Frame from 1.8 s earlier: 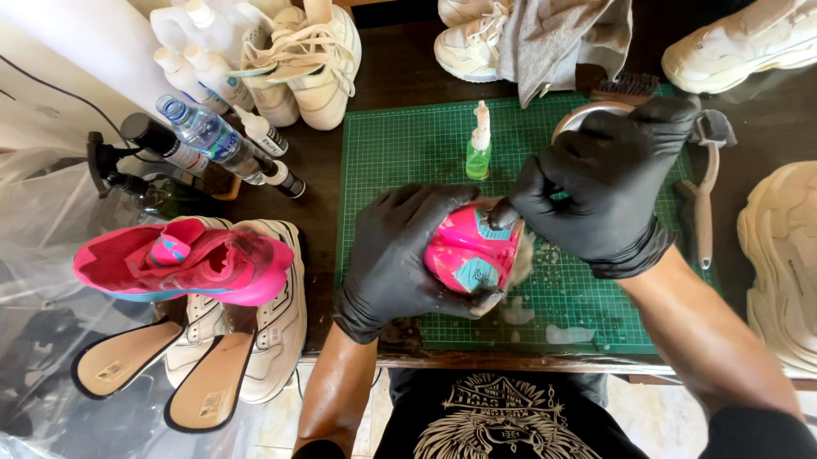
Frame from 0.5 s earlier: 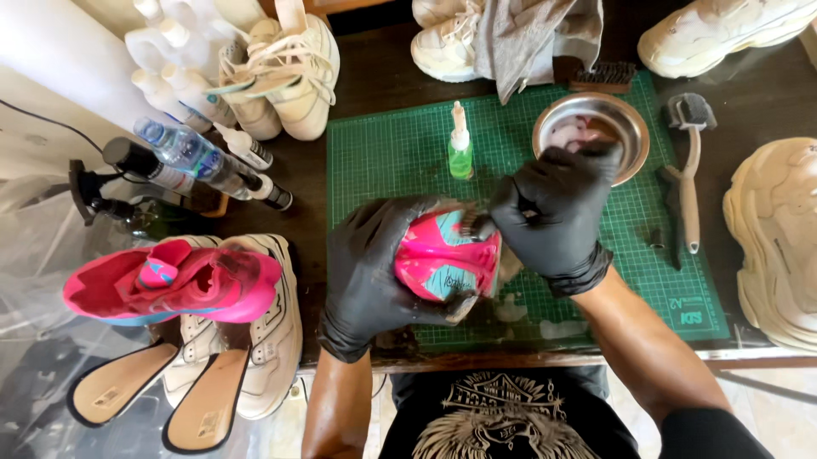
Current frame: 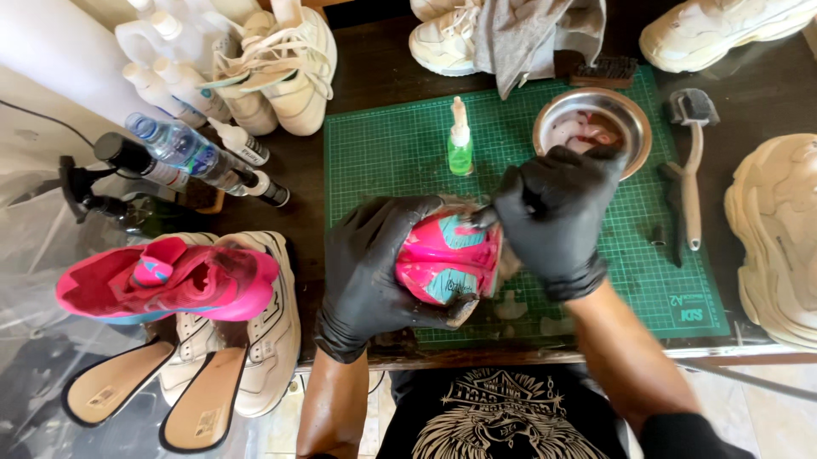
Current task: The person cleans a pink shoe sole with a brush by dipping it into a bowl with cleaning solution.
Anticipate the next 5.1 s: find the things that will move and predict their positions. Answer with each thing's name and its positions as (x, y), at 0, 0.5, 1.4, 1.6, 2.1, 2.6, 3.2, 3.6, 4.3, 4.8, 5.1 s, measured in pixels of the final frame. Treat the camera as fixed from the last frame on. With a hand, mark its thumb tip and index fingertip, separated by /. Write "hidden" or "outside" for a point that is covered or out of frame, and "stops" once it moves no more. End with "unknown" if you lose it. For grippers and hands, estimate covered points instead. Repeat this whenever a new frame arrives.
pink and teal sneaker: (447, 258) (459, 270) (457, 264) (455, 263) (451, 263) (453, 255) (454, 253) (454, 257) (451, 254) (453, 258) (459, 258)
small black scrubbing brush: (481, 218) (475, 224) (479, 222) (482, 226) (474, 237) (483, 234) (478, 228) (479, 229) (482, 246) (493, 234) (501, 223)
left hand: (477, 293)/(449, 207) (496, 310)/(457, 220) (490, 306)/(453, 215) (487, 307)/(450, 215) (483, 298)/(450, 214) (483, 289)/(455, 205) (480, 289)/(455, 205) (482, 291)/(442, 207) (474, 286)/(439, 206) (473, 293)/(436, 209) (477, 296)/(439, 213)
right hand: (521, 167)/(530, 216) (512, 157)/(550, 204) (518, 159)/(554, 208) (516, 156)/(555, 212) (474, 177)/(540, 234) (509, 174)/(547, 232) (483, 178)/(516, 222) (521, 176)/(536, 224) (489, 193)/(516, 242) (523, 192)/(536, 235) (527, 185)/(542, 228)

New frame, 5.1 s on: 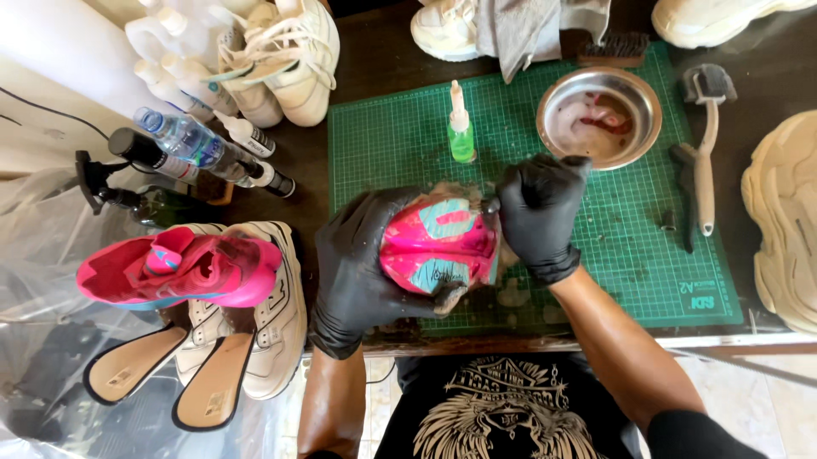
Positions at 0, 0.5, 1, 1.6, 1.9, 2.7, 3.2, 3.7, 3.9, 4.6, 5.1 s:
pink and teal sneaker: (440, 242) (443, 247) (437, 250) (446, 252) (449, 250) (456, 257) (463, 254) (471, 256) stops
small black scrubbing brush: (490, 207) (492, 207) (485, 215) (496, 212) (507, 211) (508, 221) (522, 215) (534, 217) (533, 217) (520, 218) (523, 221)
left hand: (460, 279)/(419, 197) (463, 281)/(431, 200) (456, 286)/(423, 204) (472, 288)/(440, 200) (472, 284)/(452, 196) (491, 296)/(463, 201) (494, 293)/(466, 198) (506, 295)/(475, 201) (509, 298)/(477, 201) (516, 301)/(486, 202) (516, 308)/(482, 207)
right hand: (515, 167)/(531, 210) (508, 154)/(518, 203) (515, 162)/(537, 205) (534, 165)/(530, 201) (535, 157)/(541, 202) (559, 170)/(563, 216) (563, 171)/(568, 219) (576, 173)/(572, 217) (572, 167)/(573, 217) (579, 164)/(592, 213) (581, 168)/(597, 215)

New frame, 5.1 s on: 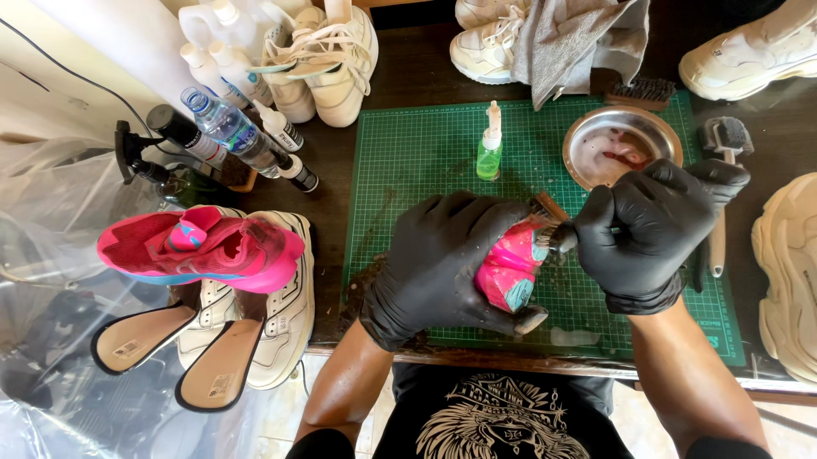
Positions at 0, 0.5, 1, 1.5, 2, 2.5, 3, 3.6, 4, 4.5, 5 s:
pink and teal sneaker: (511, 265) (509, 265) (511, 265) (504, 269) (505, 263) (503, 257) (507, 257) (507, 265) (505, 256) (500, 248) (494, 250)
small black scrubbing brush: (558, 237) (557, 237) (560, 244) (568, 244) (572, 250) (562, 254) (562, 259) (560, 247) (546, 246) (542, 239) (534, 234)
left hand: (549, 316)/(527, 217) (548, 317)/(524, 215) (552, 324)/(525, 217) (539, 332)/(520, 222) (539, 322)/(518, 215) (536, 320)/(515, 210) (543, 319)/(522, 205) (547, 320)/(526, 220) (544, 312)/(521, 205) (530, 294)/(512, 200) (517, 293)/(485, 202)
right hand: (621, 194)/(632, 239) (618, 192)/(627, 239) (617, 191)/(633, 246) (559, 227)/(631, 247) (616, 202)/(619, 249) (602, 202)/(605, 258) (626, 214)/(623, 256) (587, 213)/(620, 242) (585, 196)/(602, 249) (566, 191)/(584, 241) (570, 203)/(574, 242)

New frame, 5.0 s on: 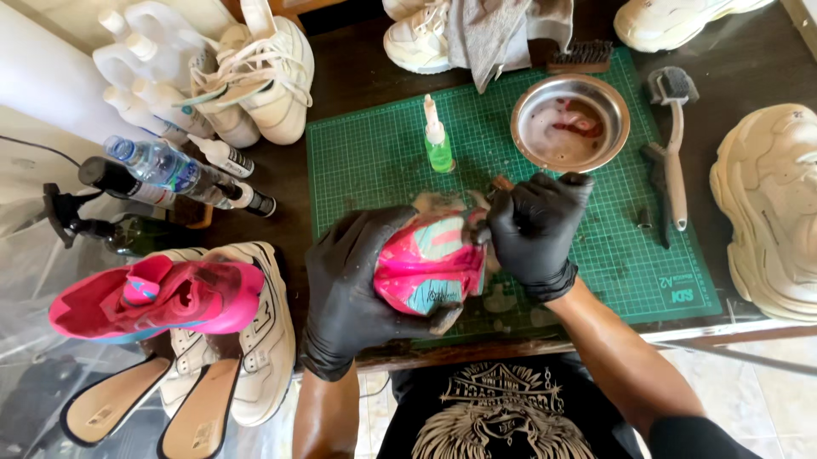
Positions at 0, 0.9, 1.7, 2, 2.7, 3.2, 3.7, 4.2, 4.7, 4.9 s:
pink and teal sneaker: (430, 261) (419, 259) (419, 259) (423, 260) (416, 262) (402, 280) (408, 274) (416, 289) stops
small black scrubbing brush: (480, 231) (466, 241) (455, 252) (461, 257) (487, 234) (561, 130) (576, 100) (508, 211) (456, 267) (453, 277)
left hand: (462, 300)/(412, 215) (442, 295)/(400, 210) (461, 306)/(405, 209) (471, 320)/(414, 209) (442, 327)/(391, 206) (406, 344)/(372, 249) (393, 353)/(351, 259) (417, 372)/(372, 294) (436, 373)/(390, 296) (435, 370)/(390, 288)
right hand: (509, 194)/(520, 232) (500, 207)/(500, 244) (492, 203)/(504, 247) (468, 231)/(508, 260) (522, 199)/(525, 238) (580, 123)/(607, 115) (585, 88)/(619, 107) (530, 168)/(546, 209) (481, 231)/(488, 269) (485, 233)/(495, 265)

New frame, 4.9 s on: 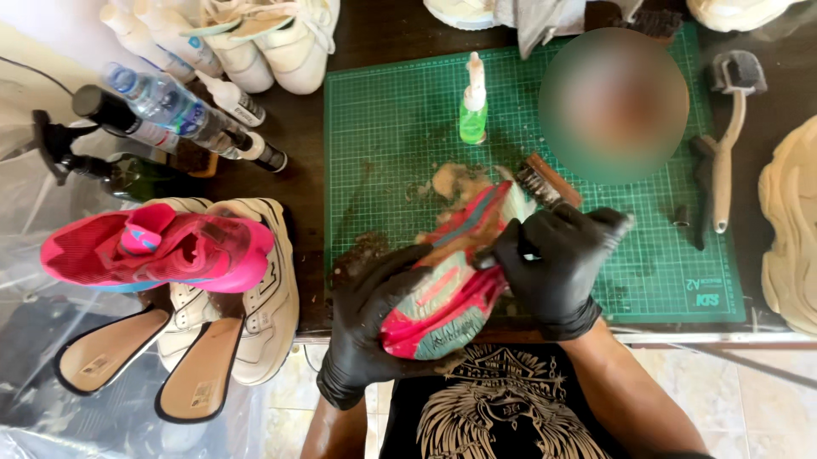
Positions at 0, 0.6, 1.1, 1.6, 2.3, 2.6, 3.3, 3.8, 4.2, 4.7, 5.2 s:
pink and teal sneaker: (449, 274) (451, 264) (459, 255) (468, 257) (467, 258) (461, 257) (459, 256) (458, 257) (452, 253) (456, 245) (460, 248)
small black scrubbing brush: (485, 259) (492, 237) (486, 248) (509, 229) (500, 233) (485, 240) (496, 227) (495, 250) (495, 251) (502, 237) (501, 231)
left hand: (463, 357)/(426, 267) (448, 361)/(424, 268) (456, 351)/(435, 265) (472, 352)/(440, 258) (481, 334)/(429, 260) (475, 337)/(423, 258) (474, 335)/(426, 255) (462, 356)/(448, 272) (462, 348)/(441, 264) (455, 338)/(445, 264) (481, 329)/(433, 258)
right hand: (526, 215)/(533, 251) (524, 201)/(533, 230) (516, 209)/(529, 243) (543, 191)/(548, 229) (534, 195)/(545, 231) (523, 200)/(531, 234) (515, 186)/(535, 218) (513, 204)/(533, 228) (518, 204)/(530, 233) (523, 194)/(531, 221) (518, 188)/(507, 237)

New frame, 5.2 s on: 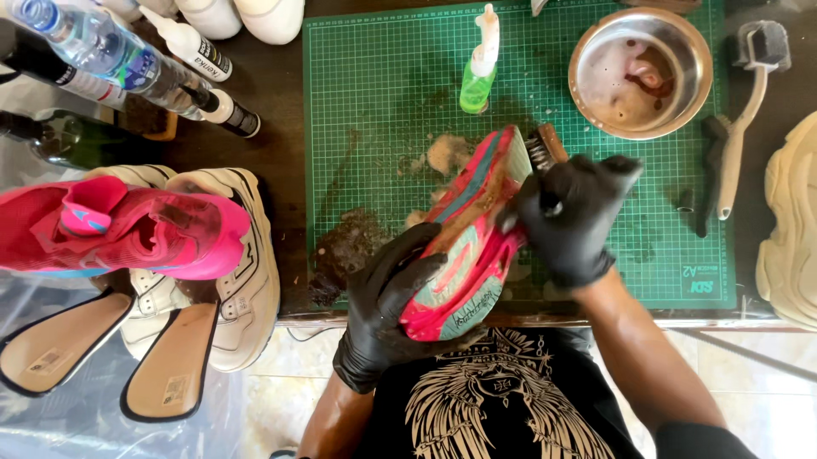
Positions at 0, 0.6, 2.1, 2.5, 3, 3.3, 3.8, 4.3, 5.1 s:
pink and teal sneaker: (467, 242) (480, 240) (473, 242) (476, 242) (474, 243) (473, 242) (477, 243) (483, 241) (481, 232)
small black scrubbing brush: (508, 219) (527, 166) (496, 251) (505, 217) (501, 226) (504, 235) (507, 223) (525, 206) (540, 185)
left hand: (485, 329)/(438, 257) (486, 328)/(449, 256) (490, 328)/(445, 251) (496, 327)/(452, 247) (493, 329)/(457, 250) (490, 325)/(452, 243) (489, 332)/(451, 246) (493, 323)/(450, 243) (481, 323)/(433, 242)
right hand: (530, 171)/(513, 227) (553, 131)/(551, 167) (526, 199)/(529, 251) (533, 162)/(541, 213) (514, 165)/(540, 206) (499, 179)/(530, 220) (518, 168)/(503, 228) (554, 158)/(536, 215) (568, 157)/(571, 186)

